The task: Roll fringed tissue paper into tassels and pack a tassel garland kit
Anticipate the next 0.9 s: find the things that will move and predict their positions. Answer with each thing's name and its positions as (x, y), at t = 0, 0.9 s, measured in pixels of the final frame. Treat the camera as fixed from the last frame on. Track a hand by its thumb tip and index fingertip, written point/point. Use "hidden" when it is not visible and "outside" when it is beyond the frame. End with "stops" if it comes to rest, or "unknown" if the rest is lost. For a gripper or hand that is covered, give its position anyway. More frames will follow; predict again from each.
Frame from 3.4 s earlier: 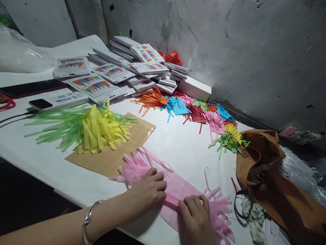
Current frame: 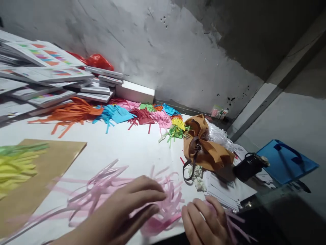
pink fringed tissue paper tassel: (173, 219) (182, 219)
left hand: (148, 208)/(162, 205) (188, 210)/(183, 218)

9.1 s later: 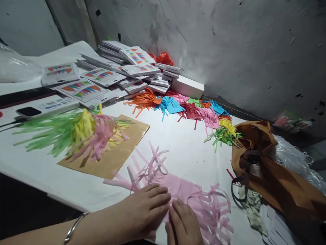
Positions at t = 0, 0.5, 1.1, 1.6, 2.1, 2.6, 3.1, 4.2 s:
pink fringed tissue paper tassel: (177, 194) (179, 204) (177, 204) (177, 201) (176, 197) (173, 203) (169, 198) (167, 204)
left hand: (157, 223)/(174, 204) (164, 211)/(173, 211) (159, 196)/(162, 204) (161, 190)/(162, 196) (164, 187)/(168, 186) (160, 200)/(160, 209) (161, 189)/(159, 194) (161, 201)/(160, 209)
right hand: (171, 223)/(167, 210) (227, 222)/(235, 211) (191, 210)/(188, 210) (192, 195)/(192, 197) (183, 217)/(176, 212) (185, 214)/(182, 215) (181, 206)/(177, 202) (178, 211)/(171, 210)

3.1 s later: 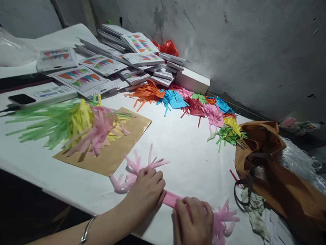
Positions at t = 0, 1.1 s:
pink fringed tissue paper tassel: (171, 199) (169, 206)
left hand: (162, 187)/(159, 192) (162, 200)/(161, 209)
right hand: (183, 207)/(179, 202) (179, 212)/(172, 210)

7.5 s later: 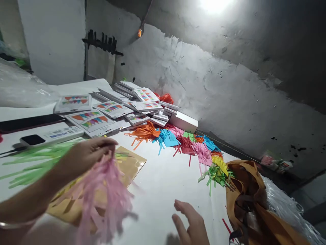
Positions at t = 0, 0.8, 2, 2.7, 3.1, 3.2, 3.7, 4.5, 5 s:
pink fringed tissue paper tassel: (107, 191) (93, 162) stops
red fringed tissue paper sheet: (186, 146) (185, 144) (186, 147) (187, 148) (188, 147) (189, 146) (194, 149) (208, 162) (213, 175)
left hand: (119, 147)/(117, 147) (188, 154)/(187, 152) (186, 154)/(186, 153) (187, 154)/(185, 153) (191, 157)/(190, 156) (193, 156)/(192, 156) (189, 136)/(188, 137) (204, 156)/(207, 147) (213, 175)/(211, 172)
right hand: (175, 214)/(173, 203) (185, 152)/(187, 153) (187, 152)/(189, 155) (191, 153)/(191, 156) (195, 153)/(195, 157) (195, 153)/(195, 156) (210, 155)/(213, 155) (222, 168)/(222, 162) (217, 173)/(213, 164)

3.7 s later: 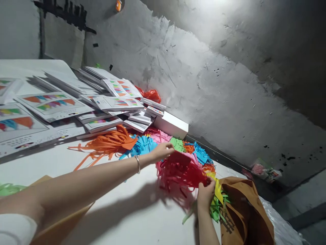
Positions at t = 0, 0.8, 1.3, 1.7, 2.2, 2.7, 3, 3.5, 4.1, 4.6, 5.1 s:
red fringed tissue paper sheet: (182, 171) (201, 204) outside hidden hidden hidden hidden hidden hidden hidden hidden
left hand: (176, 151)/(174, 151) (196, 190)/(200, 172) outside unknown
right hand: (202, 177)/(206, 177) (223, 213)/(223, 200) outside/(213, 227) unknown

